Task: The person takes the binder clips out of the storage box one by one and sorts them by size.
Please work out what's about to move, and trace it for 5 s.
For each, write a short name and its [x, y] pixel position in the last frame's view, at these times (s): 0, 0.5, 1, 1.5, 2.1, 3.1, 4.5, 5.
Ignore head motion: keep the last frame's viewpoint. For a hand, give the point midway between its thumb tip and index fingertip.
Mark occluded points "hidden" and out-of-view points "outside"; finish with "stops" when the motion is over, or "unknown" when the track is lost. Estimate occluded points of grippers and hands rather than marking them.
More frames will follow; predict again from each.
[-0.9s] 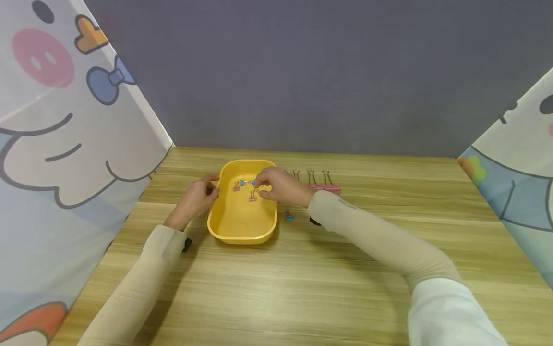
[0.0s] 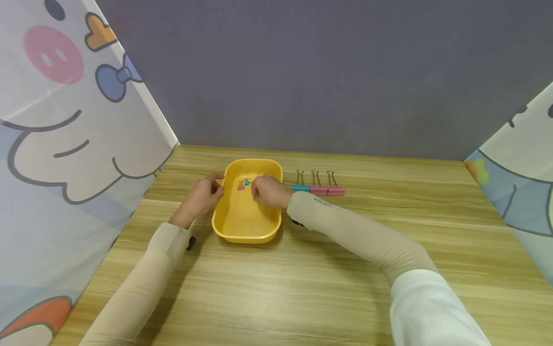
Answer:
small pink binder clip: hidden hidden hidden [252, 196] [263, 189] [302, 214] stops
right hand: [251, 201] [254, 202] [252, 205] [248, 200] [264, 192] [302, 217] [298, 201] [284, 189]

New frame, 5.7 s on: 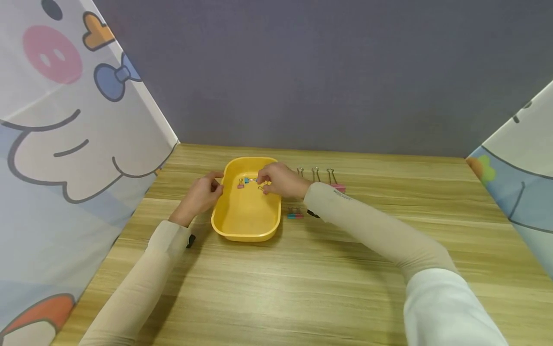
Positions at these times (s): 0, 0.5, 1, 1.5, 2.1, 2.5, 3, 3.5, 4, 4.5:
small pink binder clip: [264, 189] hidden hidden hidden [256, 183] [256, 182] [276, 184] [300, 196] [308, 213] [307, 215]
right hand: [258, 190] [260, 193] [261, 192] [262, 194] [249, 186] [253, 187] [274, 188] [299, 202] [309, 217] [308, 222]

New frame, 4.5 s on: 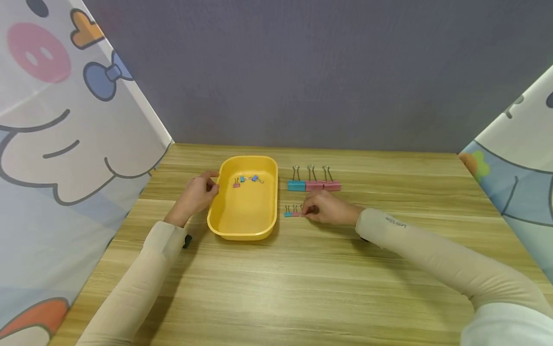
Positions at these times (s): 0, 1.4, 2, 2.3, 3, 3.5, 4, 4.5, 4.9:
small pink binder clip: [237, 184] [237, 184] [237, 184] [237, 184] [236, 187] [238, 186] [246, 183] [271, 180] [296, 188]
right hand: [305, 220] [257, 176] [239, 181] [232, 186] [233, 191] [235, 189] [243, 187] [269, 184] [296, 192]

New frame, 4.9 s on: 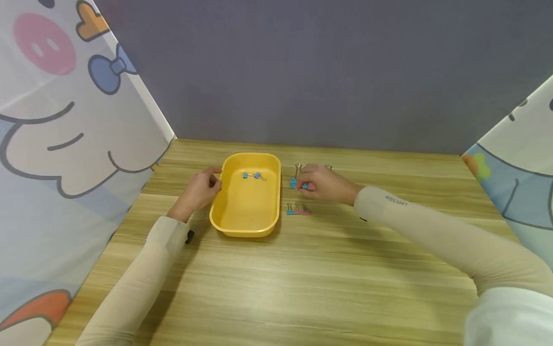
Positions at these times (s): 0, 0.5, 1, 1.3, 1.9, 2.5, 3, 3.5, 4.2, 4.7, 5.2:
small pink binder clip: [300, 187] [310, 206] [314, 211] stops
small teal binder clip: [245, 175] [245, 175] [245, 175] [245, 175] [245, 175] [245, 175] [245, 175] [245, 175] [243, 176] [243, 181] [242, 186]
right hand: [299, 192] [311, 209] [316, 217] [316, 217] [308, 200] [277, 177] [252, 172] [241, 174] [237, 180] [240, 189] [241, 188]

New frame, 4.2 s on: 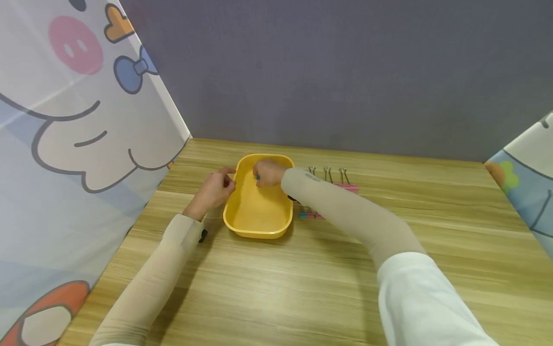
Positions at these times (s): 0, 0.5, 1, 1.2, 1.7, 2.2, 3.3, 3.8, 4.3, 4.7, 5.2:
small teal binder clip: [257, 177] [257, 182] [256, 187] [256, 188] [258, 182] [269, 174] [322, 187] [339, 206] [338, 213] stops
right hand: [251, 180] [254, 190] [255, 188] [254, 189] [257, 185] [268, 175] [321, 191] [341, 212] [340, 219] [340, 219] [321, 204]

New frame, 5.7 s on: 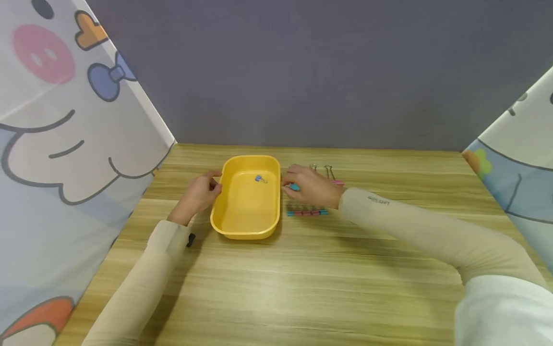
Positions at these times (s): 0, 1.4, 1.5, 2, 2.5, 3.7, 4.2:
right hand: [281, 191] [251, 178] [252, 178] [253, 181] [248, 187] [246, 183] [266, 174]

